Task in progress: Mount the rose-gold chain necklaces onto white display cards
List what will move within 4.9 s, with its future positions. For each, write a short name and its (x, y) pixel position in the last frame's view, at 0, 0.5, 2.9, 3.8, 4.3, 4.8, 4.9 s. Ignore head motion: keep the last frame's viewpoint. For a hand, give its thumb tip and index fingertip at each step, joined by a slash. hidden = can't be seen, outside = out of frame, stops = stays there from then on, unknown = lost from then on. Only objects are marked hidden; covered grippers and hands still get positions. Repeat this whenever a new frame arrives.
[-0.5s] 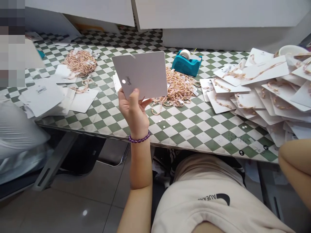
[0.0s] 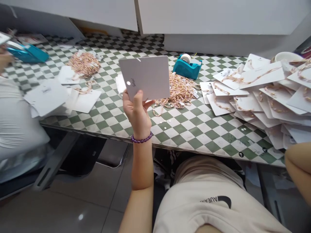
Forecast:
white display card: (145, 78) (138, 74) (165, 86) (162, 89) (137, 83) (156, 91) (156, 90)
rose-gold chain necklace: hidden hidden (181, 30) (178, 70) (177, 80) hidden hidden
left hand: (137, 89)/(133, 81) (141, 89)/(131, 86) (169, 102)/(168, 101) (171, 103)/(172, 109) (155, 91)/(161, 97) (172, 113)/(169, 105) (172, 113)/(168, 106)

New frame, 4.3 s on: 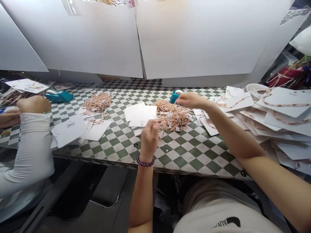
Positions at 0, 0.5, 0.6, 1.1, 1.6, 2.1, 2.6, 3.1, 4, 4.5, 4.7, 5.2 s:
white display card: (144, 115) (158, 118) (158, 118) (158, 118) (158, 118) (158, 118) (159, 118) (159, 118) (159, 117) (138, 113) (139, 113) (148, 115)
rose-gold chain necklace: (174, 109) hidden hidden hidden hidden hidden hidden hidden hidden (158, 122) (159, 122) (174, 107)
left hand: (158, 120)/(162, 124) (173, 136)/(170, 129) (173, 136)/(169, 129) (173, 136)/(169, 129) (173, 136)/(169, 130) (173, 137)/(169, 130) (173, 137)/(169, 129) (173, 136)/(170, 130) (172, 135)/(168, 134) (155, 123)/(158, 124) (155, 124)/(158, 124) (174, 128)/(162, 114)
right hand: (176, 97)/(178, 103) (167, 112)/(168, 115) (167, 112)/(168, 115) (166, 113)/(168, 115) (167, 113)/(168, 115) (167, 113)/(168, 115) (167, 113)/(168, 115) (167, 113)/(168, 116) (167, 113)/(168, 115) (161, 123)/(162, 124) (164, 126)/(166, 127) (173, 91)/(172, 93)

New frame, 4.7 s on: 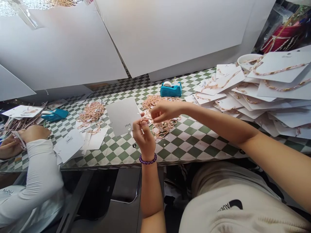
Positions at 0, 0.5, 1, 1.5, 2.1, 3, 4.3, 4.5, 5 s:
white display card: (123, 116) (136, 115) (157, 111) (150, 111) (147, 110) (150, 111) (167, 127) (168, 127) (170, 127)
rose-gold chain necklace: (149, 119) (158, 101) (174, 70) (166, 91) (161, 127) (165, 112) (167, 99) (169, 112) (168, 119)
left hand: (142, 122)/(147, 121) (164, 122)/(151, 111) (164, 124)/(164, 127) (160, 121)/(158, 114) (155, 121)/(154, 114) (154, 121)/(156, 115) (155, 120)/(158, 119) (156, 119)/(160, 120) (168, 122)/(163, 117)
right hand: (154, 122)/(157, 122) (152, 85)/(152, 88) (176, 33)/(181, 41) (164, 69)/(168, 74) (159, 139)/(172, 131) (159, 103)/(169, 112) (159, 62)/(163, 73) (153, 67)/(156, 81) (151, 82)/(154, 91)

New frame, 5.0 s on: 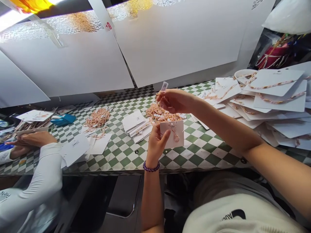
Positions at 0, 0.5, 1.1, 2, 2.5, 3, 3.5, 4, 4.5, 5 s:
white display card: (172, 134) (172, 134) (171, 134) (174, 133) (173, 133) (174, 133) (188, 132) (186, 132) (183, 131) (183, 133)
rose-gold chain necklace: (171, 126) (170, 126) (171, 128) (177, 141) (177, 140) (178, 139) (188, 140) (185, 140) (183, 139) (183, 141)
left hand: (170, 129)/(165, 125) (171, 129)/(165, 124) (170, 130)/(165, 124) (170, 130)/(166, 124) (169, 131)/(167, 125) (169, 127)/(164, 123) (178, 128)/(176, 123) (172, 127)/(172, 123) (169, 129)/(170, 125) (168, 128)/(169, 127)
right hand: (157, 94)/(159, 101) (155, 99)/(160, 106) (152, 101)/(156, 109) (160, 98)/(163, 103) (169, 106)/(175, 106) (171, 106)/(178, 110) (188, 127)/(186, 126) (190, 127)/(188, 124) (190, 130)/(189, 126) (190, 132)/(189, 129)

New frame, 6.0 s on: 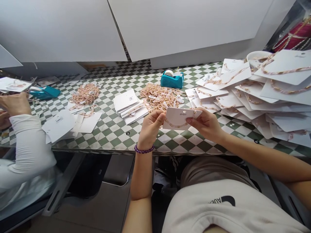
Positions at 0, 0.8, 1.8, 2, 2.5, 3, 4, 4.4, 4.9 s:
white display card: (180, 119) (184, 115) (178, 109) (178, 110) stops
rose-gold chain necklace: (178, 126) (184, 122) (182, 117) (182, 117) (182, 119) (181, 119) (180, 120) (181, 119) (182, 118)
left hand: (166, 114)/(166, 117) (178, 117)/(176, 110) (174, 115)/(169, 108) (175, 116)/(170, 108) (176, 117)/(171, 110) (176, 115)/(170, 111) (173, 116)/(169, 107) stops
right hand: (188, 120)/(187, 116) (192, 115)/(190, 94) (196, 105)/(199, 105) (197, 104)/(198, 106) (195, 108)/(183, 106) (194, 104)/(195, 109) (194, 110)/(192, 109) (195, 108)/(194, 106) (197, 108)/(194, 108)

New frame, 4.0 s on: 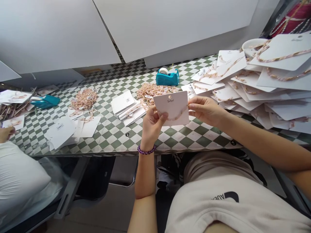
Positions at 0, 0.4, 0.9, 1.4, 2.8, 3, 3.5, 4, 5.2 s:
white display card: (172, 109) (171, 107) (172, 109) (171, 110) (137, 143) (129, 126) (144, 131) (159, 133) (198, 131)
rose-gold chain necklace: (176, 117) (176, 116) (177, 115) (174, 117) (155, 154) (151, 134) (165, 133) (168, 143) (197, 128)
left hand: (168, 114)/(164, 105) (167, 113)/(163, 104) (168, 113)/(165, 105) (168, 114)/(165, 106) (146, 117)/(159, 123) (142, 111)/(148, 114) (148, 114)/(153, 118) (154, 123)/(162, 125) (197, 144)/(193, 135)
right hand: (188, 106)/(187, 105) (189, 104)/(189, 102) (191, 104)/(189, 104) (188, 110)/(187, 109) (170, 137)/(163, 137) (186, 136)/(175, 134) (189, 120)/(187, 126) (181, 124)/(171, 124) (211, 128)/(204, 130)

